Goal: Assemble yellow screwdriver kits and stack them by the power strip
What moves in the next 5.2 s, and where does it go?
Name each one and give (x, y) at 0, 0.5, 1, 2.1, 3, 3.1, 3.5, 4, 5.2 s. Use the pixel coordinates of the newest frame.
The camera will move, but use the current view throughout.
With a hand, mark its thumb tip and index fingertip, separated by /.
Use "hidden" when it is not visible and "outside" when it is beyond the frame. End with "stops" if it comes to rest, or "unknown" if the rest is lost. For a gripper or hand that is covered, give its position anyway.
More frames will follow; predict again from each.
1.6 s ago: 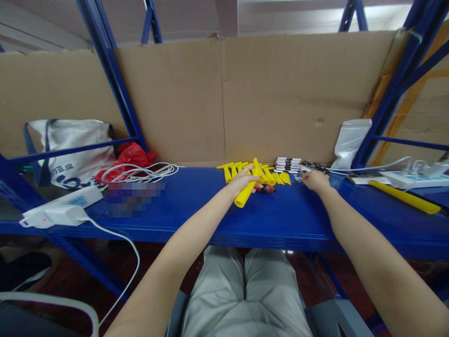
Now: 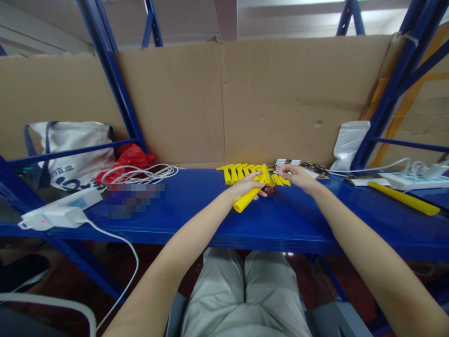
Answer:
yellow T-shaped plastic scraper: (251, 193) (253, 195) (253, 195) (252, 191) (245, 185) (245, 185) (245, 185) (247, 191) (249, 190)
red and black screwdriver: (267, 190) (267, 190) (267, 190) (267, 190) (261, 188) (261, 184) (276, 172) (297, 159) (295, 159)
small metal screw: (279, 172) (272, 174) (270, 170) hidden hidden hidden hidden hidden hidden
left hand: (264, 185)/(262, 171) (269, 187)/(267, 170) (267, 187)/(266, 169) (265, 182)/(265, 164) (251, 175)/(244, 160) (250, 174)/(245, 160) (251, 176)/(247, 163) (256, 180)/(251, 167) (258, 180)/(256, 169)
right hand: (278, 173)/(279, 175) (269, 172)/(273, 176) (267, 170)/(273, 168) (268, 168)/(273, 164) (264, 192)/(262, 186) (265, 185)/(265, 182) (285, 159)/(288, 163) (315, 144)/(313, 154) (314, 144)/(313, 155)

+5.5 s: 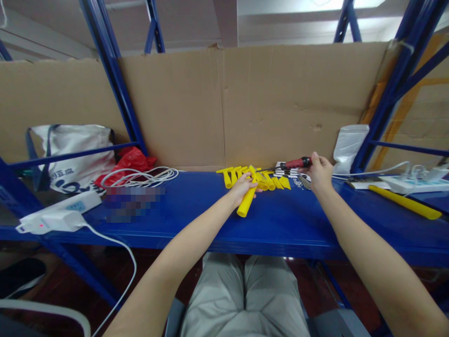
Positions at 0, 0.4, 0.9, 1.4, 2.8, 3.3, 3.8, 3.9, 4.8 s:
red and black screwdriver: (295, 164) (291, 162) (289, 160) (288, 163) (285, 164) stops
left hand: (258, 184)/(255, 171) (255, 184)/(251, 170) (254, 183)/(249, 168) stops
right hand: (311, 147)/(312, 159) (307, 148)/(307, 154) (304, 150)/(310, 159) (304, 149)/(303, 157) (301, 152)/(305, 162) (301, 153)/(301, 160) unknown

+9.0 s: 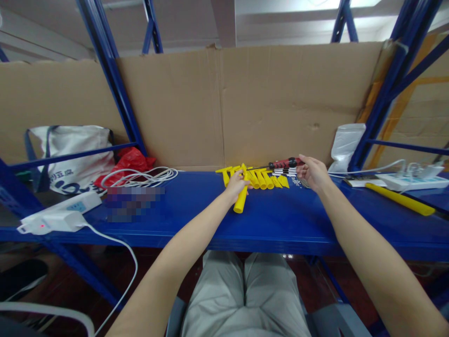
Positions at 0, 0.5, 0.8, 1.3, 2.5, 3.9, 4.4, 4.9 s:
red and black screwdriver: (283, 164) (283, 164) (283, 164) (288, 168) (268, 187) stops
right hand: (296, 153)/(300, 160) (295, 153)/(301, 160) (296, 153)/(301, 160) (298, 157)/(303, 161) (275, 183)/(279, 184) (308, 179)/(313, 177) (304, 182)/(308, 176) (302, 177)/(303, 173)

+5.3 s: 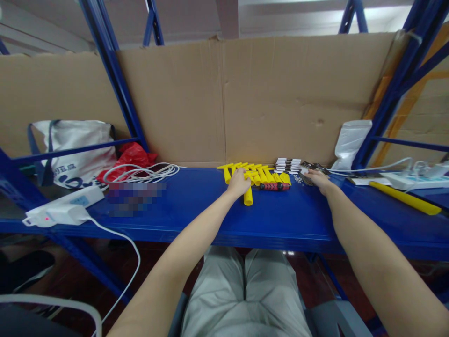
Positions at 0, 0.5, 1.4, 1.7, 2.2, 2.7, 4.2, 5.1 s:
yellow T-shaped plastic scraper: (248, 191) (248, 192) (248, 191) (247, 190) (247, 190) (247, 190) (249, 183) (226, 171)
black and white packaging card: (314, 168) (315, 166) (326, 160) (311, 152) (264, 167) (261, 165) (269, 155) (255, 171)
left hand: (247, 178)/(248, 173) (247, 178)/(248, 172) (247, 178)/(248, 172) (248, 174)/(250, 170) (251, 172)/(252, 169) (248, 173)/(244, 162) (253, 176)/(249, 173) (227, 160)/(233, 165)
right hand: (303, 174)/(303, 169) (313, 171)/(312, 166) (327, 165)/(333, 156) (319, 156)/(321, 152) (273, 169)/(275, 165) (272, 169)/(275, 163) (274, 164)/(283, 165) (267, 176)/(272, 175)

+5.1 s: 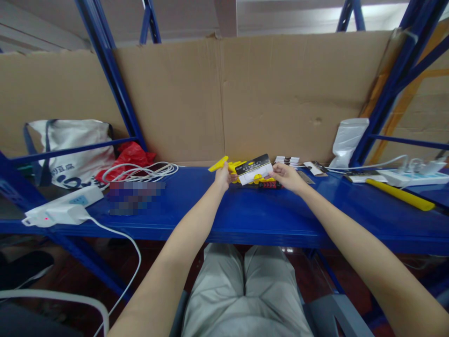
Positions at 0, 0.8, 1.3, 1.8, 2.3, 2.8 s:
yellow T-shaped plastic scraper: (224, 169) (255, 177) (265, 188) (272, 188) (274, 190) (267, 185)
black and white packaging card: (254, 169) (253, 167) (258, 161) (259, 160) (258, 164) (251, 170)
left hand: (226, 159)/(232, 163) (244, 162)/(245, 165) (252, 168)/(255, 165) (239, 151)/(258, 161) (254, 167)/(255, 164) (249, 172)/(242, 160)
right hand: (266, 174)/(271, 173) (263, 170)/(272, 171) (267, 165)/(275, 167) (269, 164)/(277, 166) (268, 166)/(273, 169) (255, 185)/(256, 171)

